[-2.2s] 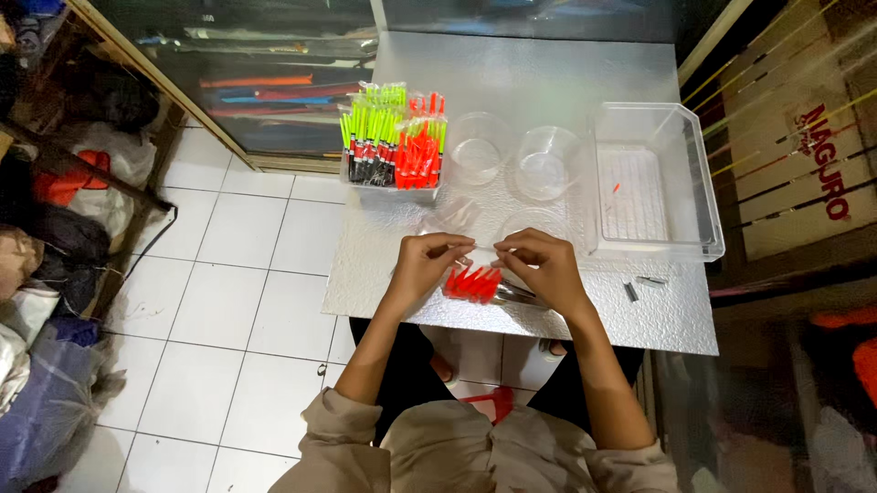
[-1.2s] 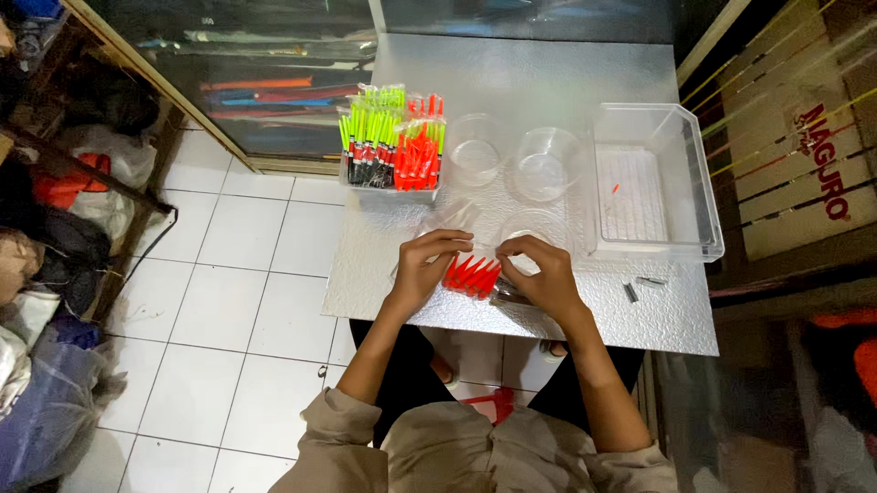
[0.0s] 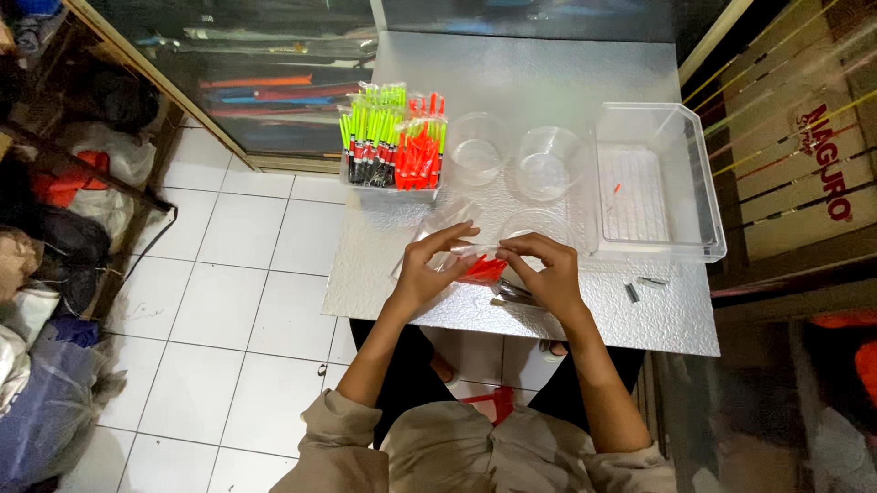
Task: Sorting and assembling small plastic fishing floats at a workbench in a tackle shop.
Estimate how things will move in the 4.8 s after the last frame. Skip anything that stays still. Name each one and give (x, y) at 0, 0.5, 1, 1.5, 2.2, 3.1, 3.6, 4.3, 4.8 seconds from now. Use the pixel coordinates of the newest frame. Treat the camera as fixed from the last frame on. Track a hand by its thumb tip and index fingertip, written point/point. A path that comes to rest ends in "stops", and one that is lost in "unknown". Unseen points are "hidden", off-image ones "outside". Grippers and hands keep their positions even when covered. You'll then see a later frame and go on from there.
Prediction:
left hand: (477, 259)/(473, 225) (467, 248)/(477, 246) (466, 249)/(478, 247) (463, 247)/(478, 246) (461, 252)/(476, 252) (462, 249)/(474, 248) (461, 250)/(472, 252) (474, 264)/(478, 237) (476, 256)/(480, 256)

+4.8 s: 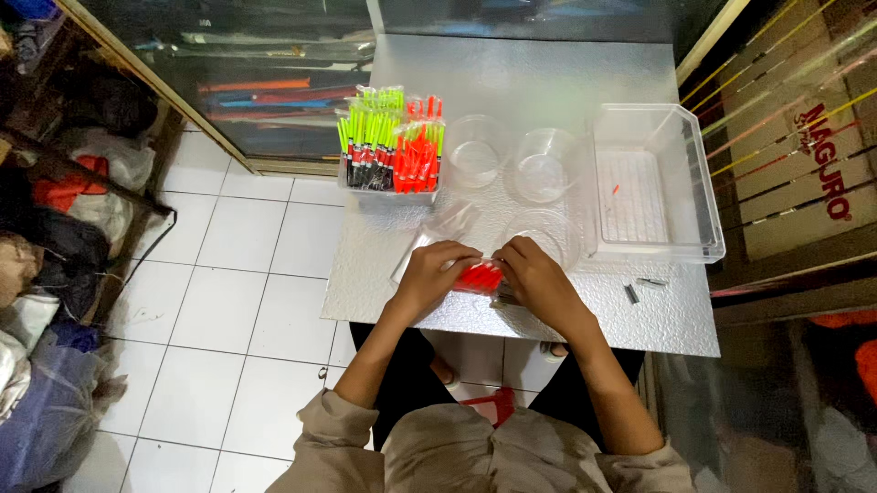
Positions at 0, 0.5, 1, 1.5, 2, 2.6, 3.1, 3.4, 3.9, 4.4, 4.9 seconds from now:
small metal stapler: (510, 297) (510, 297) (520, 302) (521, 304) (544, 284) (520, 269) (526, 266) (530, 266) (526, 269) (526, 266) (506, 264)
left hand: (477, 258)/(481, 258) (466, 262)/(471, 256) (457, 266)/(465, 262) (457, 267)/(465, 262) (469, 275)/(476, 271) (476, 276)/(482, 271) stops
right hand: (499, 266)/(496, 262) (499, 262)/(499, 262) (540, 304)/(538, 290) (524, 317)/(531, 302) (544, 287)/(555, 268) (523, 273)/(528, 259) (527, 265)/(529, 260) (529, 263)/(533, 260) (529, 273)/(534, 256) (531, 271)/(536, 253) (506, 270)/(509, 255)

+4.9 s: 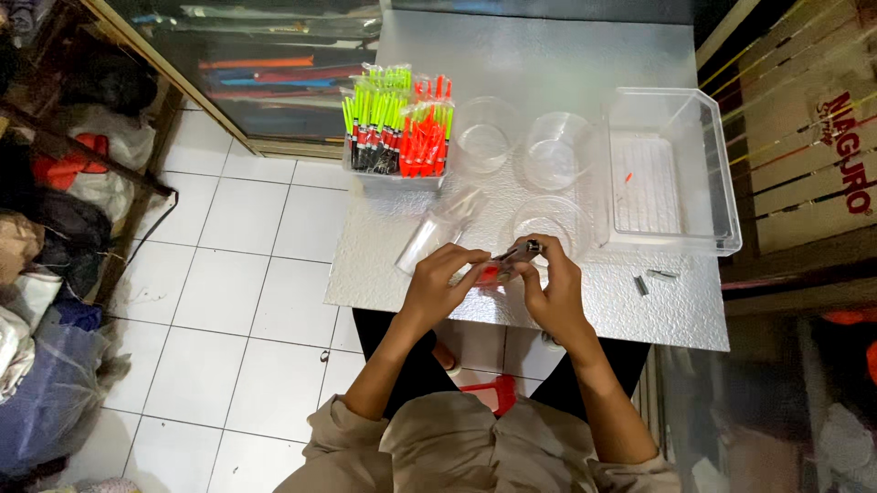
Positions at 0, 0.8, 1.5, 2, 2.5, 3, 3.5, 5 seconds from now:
clear packet of red fishing floats: (489, 275) (487, 275) (504, 272) (502, 273) (502, 274) (490, 273) (490, 273) (460, 268)
small metal stapler: (517, 253) (509, 260) (534, 251) (581, 240) (541, 245) (522, 250) (523, 250) (525, 235)
left hand: (483, 265)/(489, 258) (497, 278)/(497, 244) (481, 268)/(491, 253) (486, 259)/(490, 257) (489, 261)/(491, 261) (489, 260)/(489, 259) (489, 260)/(490, 257) (454, 264)/(440, 239)
right hand: (514, 259)/(518, 243) (512, 259)/(514, 248) (534, 252)/(540, 242) (603, 242)/(594, 233) (525, 256)/(549, 230) (502, 262)/(522, 238) (503, 263)/(522, 242) (509, 243)/(545, 202)

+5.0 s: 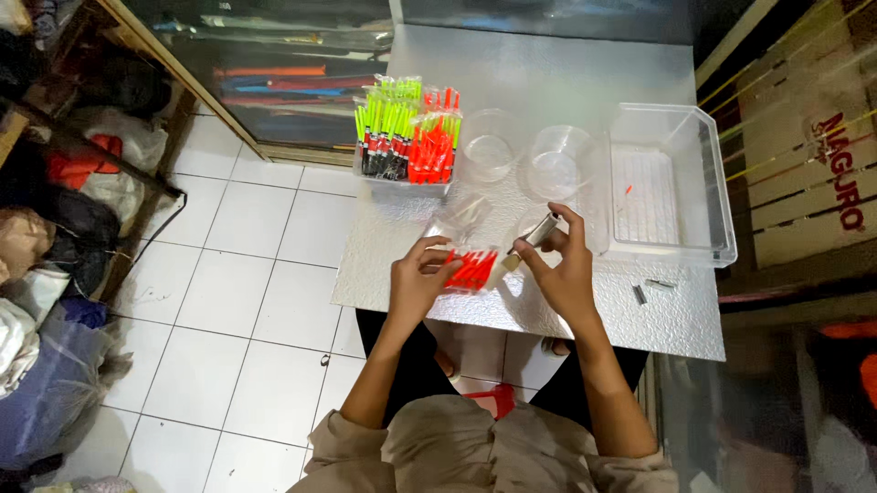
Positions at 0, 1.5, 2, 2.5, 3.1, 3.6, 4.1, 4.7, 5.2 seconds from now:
clear packet of red fishing floats: (467, 270) (351, 120) (349, 108) (346, 114) (355, 119) (348, 116) (356, 128) stops
small metal stapler: (532, 238) hidden hidden hidden hidden hidden (511, 290) stops
left hand: (461, 265)/(449, 242) (384, 164)/(346, 120) (386, 161)/(359, 123) (389, 163)/(358, 131) (395, 168)/(376, 149) (390, 166)/(366, 141) (384, 207)/(371, 190) (429, 305)/(428, 288) (450, 365)/(446, 334)
right hand: (516, 246)/(552, 207) (401, 160)/(412, 140) (406, 161)/(404, 157) (415, 168)/(411, 160) (415, 177)/(409, 167) (415, 182)/(412, 171) (437, 234)/(432, 228) (501, 343)/(494, 329) (522, 441)/(508, 411)

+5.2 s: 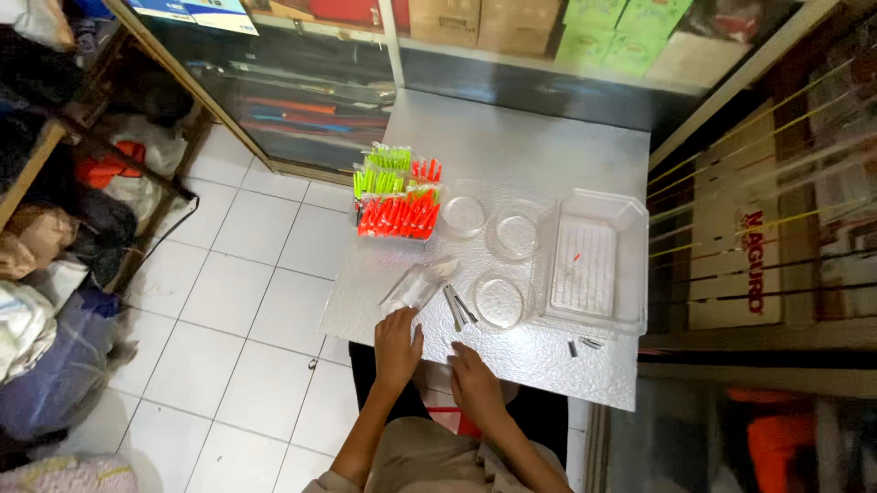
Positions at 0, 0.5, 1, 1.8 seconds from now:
left hand: (418, 326)/(417, 309) (416, 354)/(411, 334) (419, 363)/(415, 345) (400, 454)/(395, 445)
right hand: (456, 374)/(449, 356) (481, 378)/(476, 345) (514, 398)/(508, 366) (540, 467)/(542, 472)

